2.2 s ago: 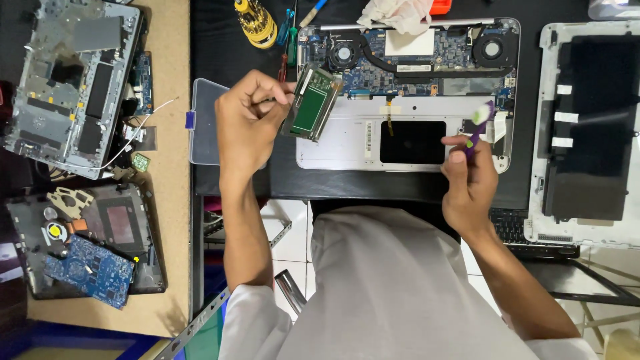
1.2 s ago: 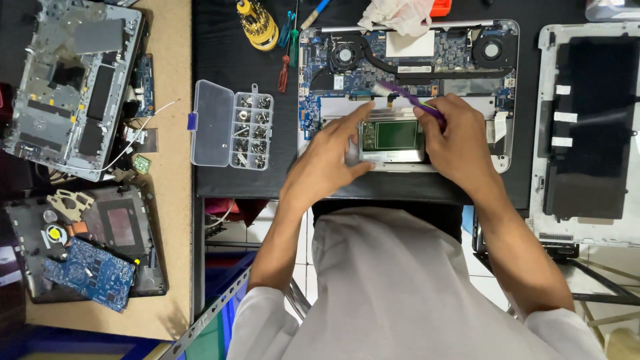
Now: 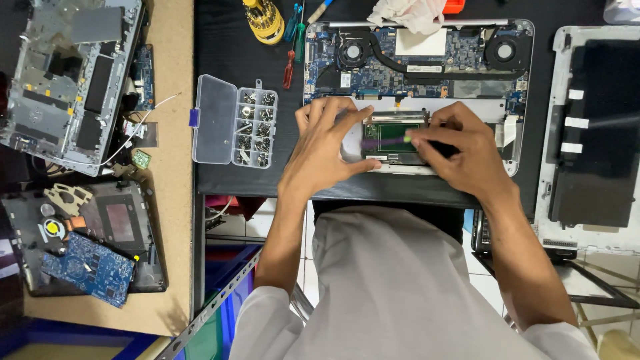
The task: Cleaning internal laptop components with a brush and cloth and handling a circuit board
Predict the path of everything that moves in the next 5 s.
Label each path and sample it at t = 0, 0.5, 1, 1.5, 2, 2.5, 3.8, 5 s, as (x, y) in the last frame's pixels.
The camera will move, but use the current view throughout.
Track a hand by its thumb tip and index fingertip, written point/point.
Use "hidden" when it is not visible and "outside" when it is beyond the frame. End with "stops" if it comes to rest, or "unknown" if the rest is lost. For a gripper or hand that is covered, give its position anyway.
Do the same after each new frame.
purple and green toothbrush: (405, 139) (408, 127) (411, 129) (409, 144) (416, 145) (426, 134) (410, 139) (415, 130)
right hand: (415, 138)/(408, 134) (419, 130)/(414, 125) (425, 132)/(419, 123) (418, 141)/(415, 135) (428, 145)/(425, 138) (438, 137)/(434, 133) (423, 138)/(415, 132) (429, 127)/(421, 121)

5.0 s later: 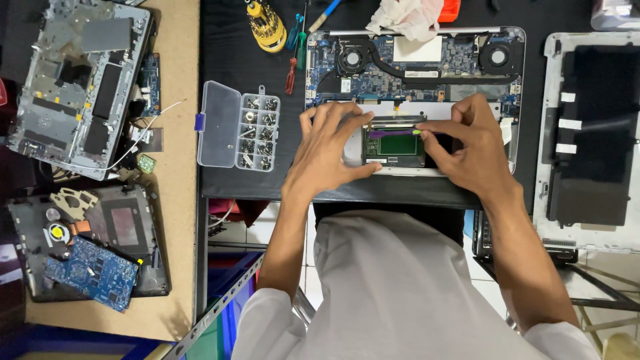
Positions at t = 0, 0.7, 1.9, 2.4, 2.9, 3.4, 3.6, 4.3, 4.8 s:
purple and green toothbrush: (414, 132) (415, 124) (428, 116) (428, 119) (427, 119) (427, 120) (426, 119) (418, 124) (415, 130)
left hand: (379, 167)/(372, 119) (380, 166)/(372, 118) (379, 168)/(373, 134) (377, 167)/(376, 134) (378, 167)/(375, 135) (378, 167)/(374, 132) (377, 168)/(374, 135) (377, 170)/(371, 118) (377, 169)/(371, 121)
right hand: (428, 129)/(420, 123) (426, 124)/(421, 116) (438, 118)/(433, 107) (437, 117)/(434, 108) (438, 119)/(433, 109) (437, 119)/(433, 109) (438, 117)/(433, 108) (430, 123)/(424, 117) (427, 129)/(420, 125)

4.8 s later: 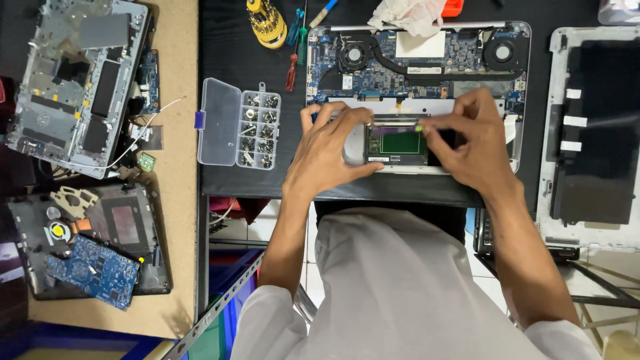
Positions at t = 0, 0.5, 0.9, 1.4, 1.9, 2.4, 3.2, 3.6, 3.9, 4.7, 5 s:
purple and green toothbrush: (417, 128) (420, 130) (415, 135) (417, 144) (413, 142) (423, 140) (424, 154) (449, 155) (463, 147) (492, 108) (507, 78)
right hand: (429, 127)/(422, 122) (430, 132)/(425, 122) (423, 135)/(417, 130) (425, 146)/(419, 136) (423, 142)/(418, 138) (429, 142)/(425, 129) (427, 163)/(427, 147) (453, 164)/(450, 148) (466, 161)/(467, 144) (490, 113)/(492, 106) (499, 93)/(497, 79)

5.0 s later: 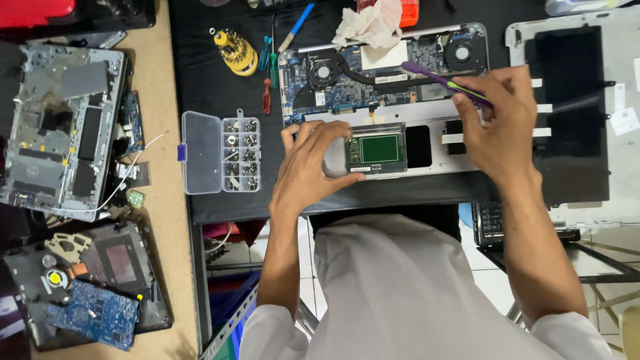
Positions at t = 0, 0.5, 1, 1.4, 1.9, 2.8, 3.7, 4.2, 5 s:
purple and green toothbrush: (449, 84) (447, 19) (358, 0) (297, 32) stops
crumpled white cloth: (369, 25) (369, 25) (369, 25) (356, 26) (372, 63) (397, 128) (402, 164) (398, 160) (417, 159)
left hand: (367, 177)/(350, 137) (370, 180)/(354, 137) (364, 157)/(349, 130) (352, 156)/(339, 133) (366, 179)/(350, 165) (403, 166)/(366, 155) (388, 180)/(356, 145) (383, 179)/(359, 141) (380, 179)/(360, 148)
right hand: (461, 93)/(457, 81) (468, 23)/(456, 16) outside (355, 29)/(364, 4) (397, 68)/(399, 63) (392, 128)/(385, 116) (391, 156)/(387, 151) (389, 155)/(390, 145) (410, 152)/(425, 148)

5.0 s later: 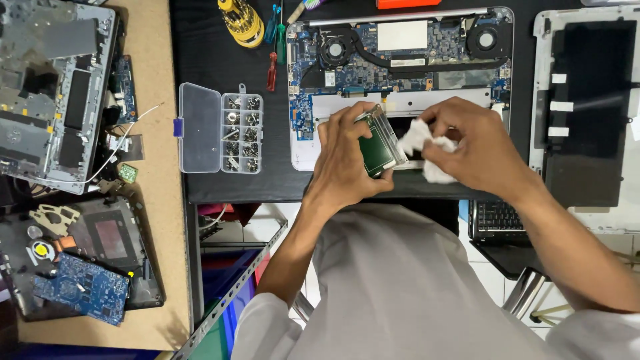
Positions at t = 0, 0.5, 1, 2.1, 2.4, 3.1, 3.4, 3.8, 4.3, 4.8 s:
crumpled white cloth: (430, 152) (395, 141) (397, 154) (393, 151) (381, 124) (387, 132) (387, 128) (400, 157) (397, 147) (386, 126)
right hand: (423, 144)/(440, 141) (410, 153)/(395, 144) (410, 169)/(397, 156) (410, 165)/(391, 152) (392, 138)/(377, 126) (398, 152)/(384, 140) (397, 149)/(384, 137) (411, 179)/(398, 165) (407, 168)/(394, 157) (397, 146)/(382, 130)

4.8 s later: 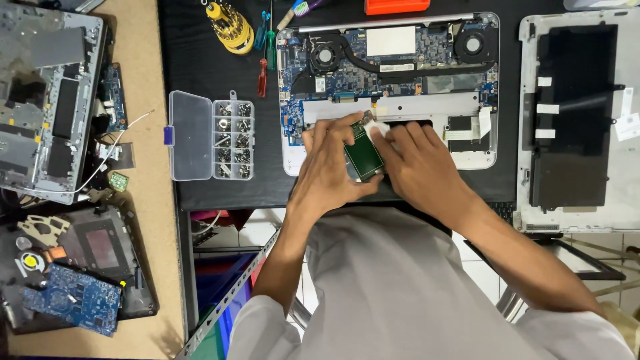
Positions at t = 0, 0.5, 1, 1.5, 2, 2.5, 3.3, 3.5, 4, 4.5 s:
crumpled white cloth: (378, 130) (378, 129) (390, 141) (398, 163) (390, 151) (372, 126) (385, 144) (398, 167) (386, 148) (391, 141)
right hand: (389, 151)/(374, 135) (387, 150)/(375, 135) (399, 165)/(387, 152) (406, 187)/(392, 170) (398, 176)/(383, 160) (380, 153)/(367, 130) (391, 169)/(377, 148) (402, 190)/(390, 169) (391, 178)/(380, 154) (395, 167)/(382, 149)

